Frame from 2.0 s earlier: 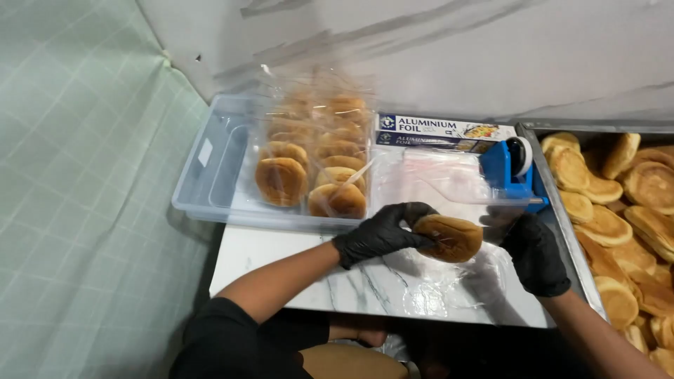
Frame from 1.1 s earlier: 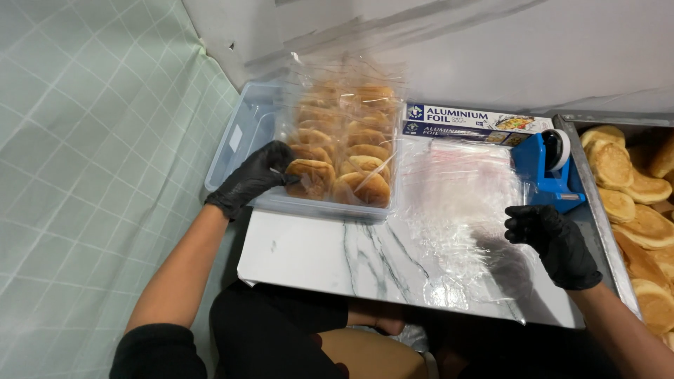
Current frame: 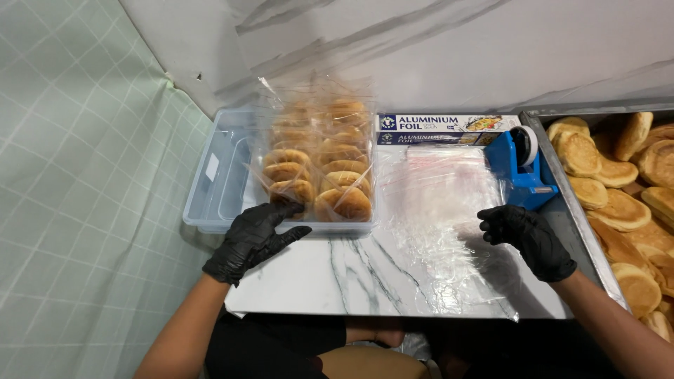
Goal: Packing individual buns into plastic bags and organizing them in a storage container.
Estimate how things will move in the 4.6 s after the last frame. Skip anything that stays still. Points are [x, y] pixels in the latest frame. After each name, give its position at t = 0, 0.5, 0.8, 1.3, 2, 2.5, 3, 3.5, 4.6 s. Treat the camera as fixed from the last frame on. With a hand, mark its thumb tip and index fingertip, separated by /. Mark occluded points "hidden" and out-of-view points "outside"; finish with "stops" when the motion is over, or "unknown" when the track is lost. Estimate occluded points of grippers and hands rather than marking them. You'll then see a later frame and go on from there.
clear plastic bag: hidden [450, 224] [459, 221] [470, 227] [464, 246] [472, 250] [462, 258] [458, 248] [459, 246]
left hand: [304, 232]/[301, 208] [425, 259]/[429, 245] [446, 228]/[448, 197] [448, 232]/[467, 214] [446, 222]/[443, 195] [443, 220]/[443, 218] [447, 228]/[441, 232] [446, 230]/[442, 218] [448, 218]/[444, 198]
right hand: [509, 210]/[483, 214] [474, 234]/[468, 224] [473, 235]/[469, 227] [532, 194]/[486, 208] [485, 221]/[483, 210] [492, 215]/[489, 212] [484, 218]/[486, 214] [496, 214]/[497, 202] [483, 224]/[481, 203]

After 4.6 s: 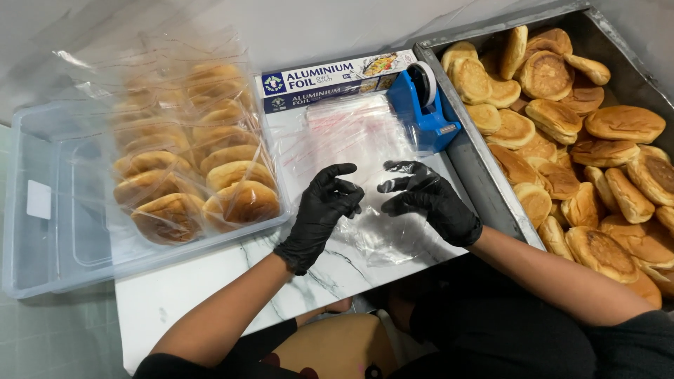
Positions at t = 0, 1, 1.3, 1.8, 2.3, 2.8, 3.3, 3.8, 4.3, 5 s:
clear plastic bag: [379, 219] [380, 216] [382, 216] [381, 216] [380, 214] [386, 217] [385, 209] [383, 208] [384, 206] [387, 212]
golden round bun: [554, 120] [554, 120] [554, 120] [554, 120] [554, 120] [554, 120] [554, 120] [551, 113] [540, 119] [536, 110]
left hand: [362, 191]/[354, 167] [354, 187]/[353, 184] [359, 189]/[358, 185] [346, 181]/[352, 174] [346, 181]/[338, 189] [349, 190]/[346, 188] [344, 191]/[342, 186] stops
right hand: [398, 191]/[392, 165] [399, 184]/[400, 172] [409, 177]/[413, 169] [406, 177]/[408, 177] [412, 174]/[412, 170] [410, 176]/[409, 173] [566, 78]/[564, 71] [553, 125]/[568, 101] [568, 110]/[560, 104] [550, 103]/[555, 83]

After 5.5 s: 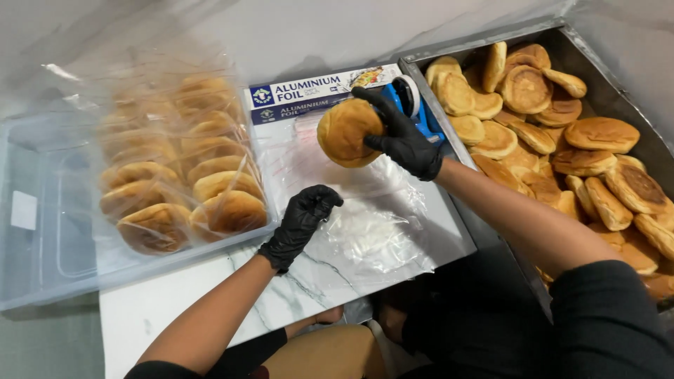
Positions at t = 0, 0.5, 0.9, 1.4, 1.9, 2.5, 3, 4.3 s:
clear plastic bag: [375, 216] [373, 221] [371, 218] [366, 223] [360, 231] [361, 207] [365, 207] [357, 203]
golden round bun: [350, 134] [364, 178] [365, 188] [361, 217] [357, 238] [362, 192] [367, 204] [354, 201]
left hand: [333, 198]/[332, 191] [330, 197]/[330, 192] [329, 197]/[328, 192] [330, 197]/[326, 197] [335, 196]/[332, 198] [351, 210]/[354, 190] [352, 217]/[351, 196] [338, 219]/[338, 181]
right hand: [359, 134]/[360, 82] [373, 170]/[360, 145] [370, 195]/[363, 160] [365, 202]/[348, 180] [366, 238]/[346, 206] [371, 186]/[374, 149] [383, 165]/[385, 160] [377, 193]/[376, 164]

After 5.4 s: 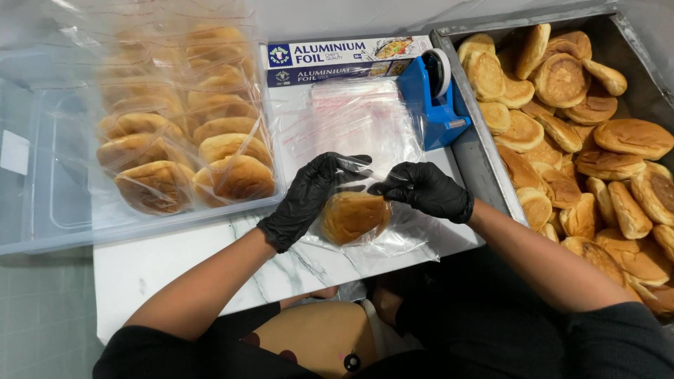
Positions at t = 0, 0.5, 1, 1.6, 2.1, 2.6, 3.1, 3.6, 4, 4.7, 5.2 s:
clear plastic bag: [356, 206] [361, 193] [359, 193] [380, 163] [384, 169] [391, 162] [381, 171] [380, 169] [373, 166] [366, 167] [361, 161]
golden round bun: [355, 217] [359, 201] [359, 199] [372, 169] [372, 173] [380, 161] [370, 168] [369, 165] [358, 167] [351, 169] [345, 165]
left hand: [341, 151]/[357, 162] [336, 165]/[353, 160] [343, 165]/[353, 150] [368, 184]/[357, 160] [373, 186]/[366, 153] [375, 182]/[374, 155] [336, 151]/[340, 137] [358, 169]/[354, 145] [356, 161]/[350, 142] [353, 167]/[348, 155] [314, 141]/[338, 144]
right hand: [383, 198]/[384, 192] [386, 203]/[387, 186] [370, 210]/[366, 178] [402, 146]/[394, 132] [416, 143]/[406, 132] [371, 174]/[377, 155] [380, 174]/[375, 167] [377, 169]/[388, 154] [387, 168]/[392, 157] [393, 168]/[390, 161] [477, 170]/[417, 142]

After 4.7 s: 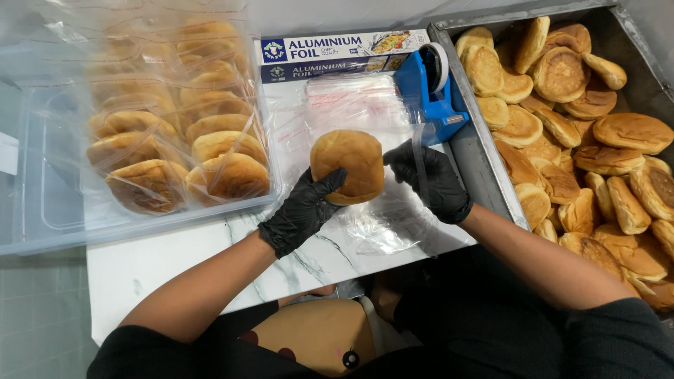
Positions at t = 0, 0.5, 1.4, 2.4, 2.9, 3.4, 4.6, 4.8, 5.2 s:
clear plastic bag: [361, 164] [356, 158] [359, 141] [375, 150] [376, 155] [394, 145] [370, 155] [357, 141] [351, 136]
golden round bun: [347, 166] [340, 163] [348, 152] [374, 167] [376, 173] [390, 162] [369, 173] [359, 159] [355, 155]
left hand: [348, 164]/[343, 152] [308, 138]/[333, 141] [332, 151]/[332, 137] [337, 152]/[338, 139] [351, 177]/[350, 152] [360, 183]/[350, 177] [363, 187]/[353, 170] [354, 172]/[343, 155] [351, 172]/[337, 149]
right hand: [388, 165]/[386, 157] [473, 167]/[413, 138] [397, 152]/[391, 140] [415, 131]/[408, 130] [407, 135]/[404, 135] [428, 124]/[423, 124] [416, 136]/[407, 132] [382, 174]/[384, 154] [409, 142]/[403, 140]

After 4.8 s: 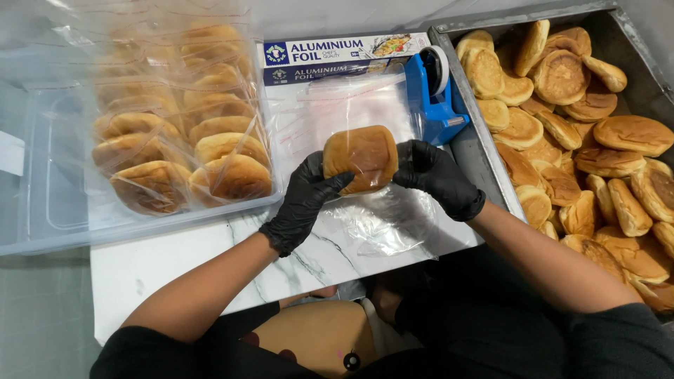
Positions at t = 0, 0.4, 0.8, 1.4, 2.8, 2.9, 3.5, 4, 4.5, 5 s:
clear plastic bag: [359, 142] [352, 137] [372, 158] [383, 151] [349, 160] [354, 161] [364, 161] [366, 161] [351, 153] [362, 163]
golden round bun: [360, 160] [357, 156] [374, 176] [383, 168] [358, 173] [362, 177] [369, 177] [371, 179] [354, 163] [365, 176]
left hand: [355, 173]/[344, 156] [353, 172]/[339, 150] [367, 199]/[354, 171] [335, 158]/[345, 145] [366, 179]/[349, 157] [366, 182]/[352, 162] [347, 163]/[350, 157] [336, 158]/[342, 154] [327, 151]/[328, 133] [333, 162]/[338, 144]
right hand: [384, 175]/[385, 155] [410, 143]/[405, 141] [412, 146]/[389, 134] [417, 125]/[396, 130] [398, 170]/[405, 122] [415, 157]/[421, 107] [402, 146]/[400, 149] [412, 140]/[404, 144] [397, 159]/[395, 171] [399, 147]/[381, 147]

